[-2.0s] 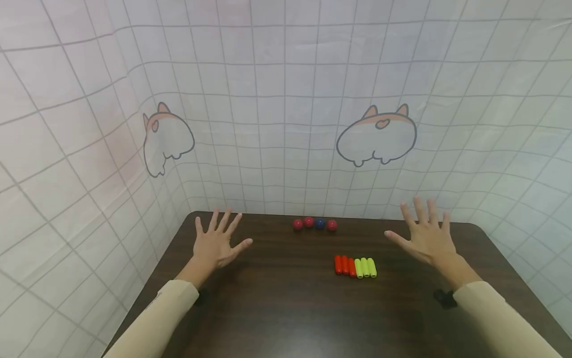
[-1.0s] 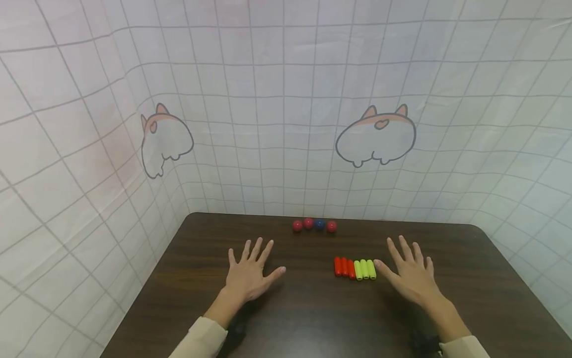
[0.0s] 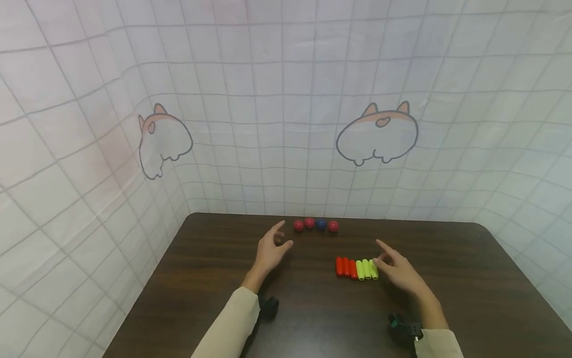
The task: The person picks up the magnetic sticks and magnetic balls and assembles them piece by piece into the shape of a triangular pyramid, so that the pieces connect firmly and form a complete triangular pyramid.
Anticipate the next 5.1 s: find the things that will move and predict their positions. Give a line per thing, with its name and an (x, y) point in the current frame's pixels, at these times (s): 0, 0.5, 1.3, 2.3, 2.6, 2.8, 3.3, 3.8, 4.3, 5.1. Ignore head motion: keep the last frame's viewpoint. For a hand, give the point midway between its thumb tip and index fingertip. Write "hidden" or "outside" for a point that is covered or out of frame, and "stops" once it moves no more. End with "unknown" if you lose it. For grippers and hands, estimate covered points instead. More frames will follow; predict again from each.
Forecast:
red magnetic ball: (299, 226) (299, 226) (298, 226) (294, 239) (294, 251) (295, 254) (296, 255) (298, 255) (303, 256) (316, 259)
yellow magnetic stick: (373, 268) (373, 268) (379, 271) (381, 271) (381, 271) (382, 271) (385, 266) (377, 257) (353, 251) (331, 249)
left hand: (288, 228) (292, 227) (298, 223) (295, 238) (295, 249) (297, 252) (298, 253) (300, 253) (305, 254) (316, 258)
right hand: (370, 248) (368, 256) (372, 262) (373, 264) (372, 264) (375, 264) (379, 258) (374, 249) (351, 245) (331, 244)

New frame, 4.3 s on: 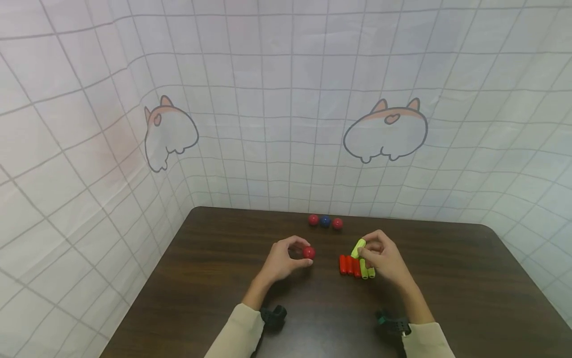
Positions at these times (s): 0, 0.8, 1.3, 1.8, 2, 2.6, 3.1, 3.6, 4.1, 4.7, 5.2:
red magnetic ball: (308, 253) (321, 257) (318, 255) (312, 253) (311, 251) (308, 253) (300, 255) (294, 259) stops
yellow magnetic stick: (358, 249) (337, 247) (333, 246) (328, 251) (326, 251) (323, 254) (316, 257) (310, 261) (308, 264) stops
left hand: (310, 251) (321, 255) (319, 254) (313, 251) (312, 249) (312, 251) (304, 254) (298, 257) (296, 260) stops
right hand: (356, 243) (336, 242) (336, 242) (332, 244) (329, 246) (327, 249) (338, 246) (351, 239) (350, 234) (339, 224) (335, 223)

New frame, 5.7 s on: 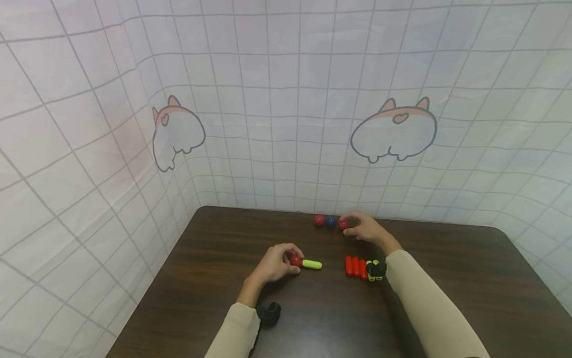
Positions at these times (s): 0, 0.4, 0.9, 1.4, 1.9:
red magnetic ball: (343, 225) (348, 228) (353, 230) (344, 239) (335, 247)
right hand: (339, 224) (343, 228) (346, 231) (339, 238) (330, 247)

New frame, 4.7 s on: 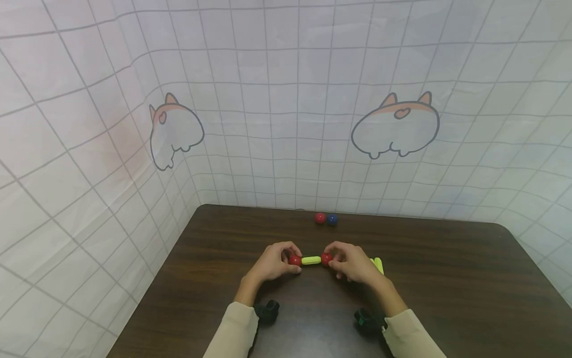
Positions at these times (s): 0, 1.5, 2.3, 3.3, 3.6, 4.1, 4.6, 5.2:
red magnetic ball: (295, 261) (298, 280) stops
red magnetic ball: (326, 259) (313, 253) stops
yellow magnetic stick: (378, 265) (378, 265) (386, 267) (389, 272) (389, 271) (393, 266) (383, 257) (359, 258)
right hand: (324, 256) (367, 242) (379, 259) (385, 265) (386, 267) (388, 262) (378, 254) (355, 254)

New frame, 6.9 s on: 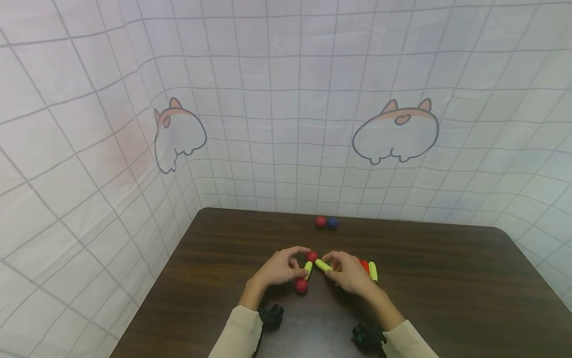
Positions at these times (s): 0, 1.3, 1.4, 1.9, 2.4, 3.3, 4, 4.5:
red magnetic ball: (301, 286) (311, 300) (312, 300) (314, 300) (314, 295) stops
yellow magnetic stick: (307, 270) (309, 282) (309, 282) (310, 282) (306, 278) stops
red magnetic ball: (312, 257) (307, 266) (308, 266) (307, 265) (302, 263) stops
right hand: (322, 264) (322, 270) (323, 270) (325, 266) (338, 253) (340, 226) (331, 221) (329, 222)

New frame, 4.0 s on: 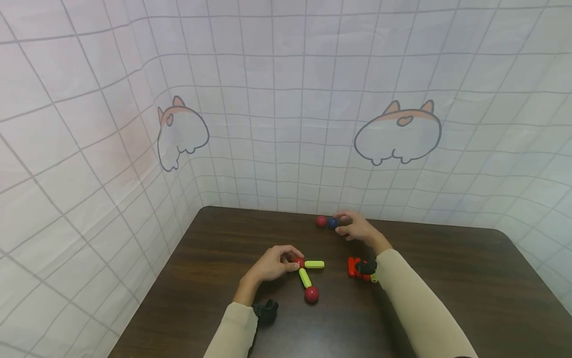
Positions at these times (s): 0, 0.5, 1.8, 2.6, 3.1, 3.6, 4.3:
blue magnetic ball: (333, 223) (333, 223) (343, 247) (333, 258) (330, 261) (330, 264) (330, 267)
right hand: (332, 221) (330, 222) (338, 246) (328, 257) (325, 260) (326, 261) (328, 265)

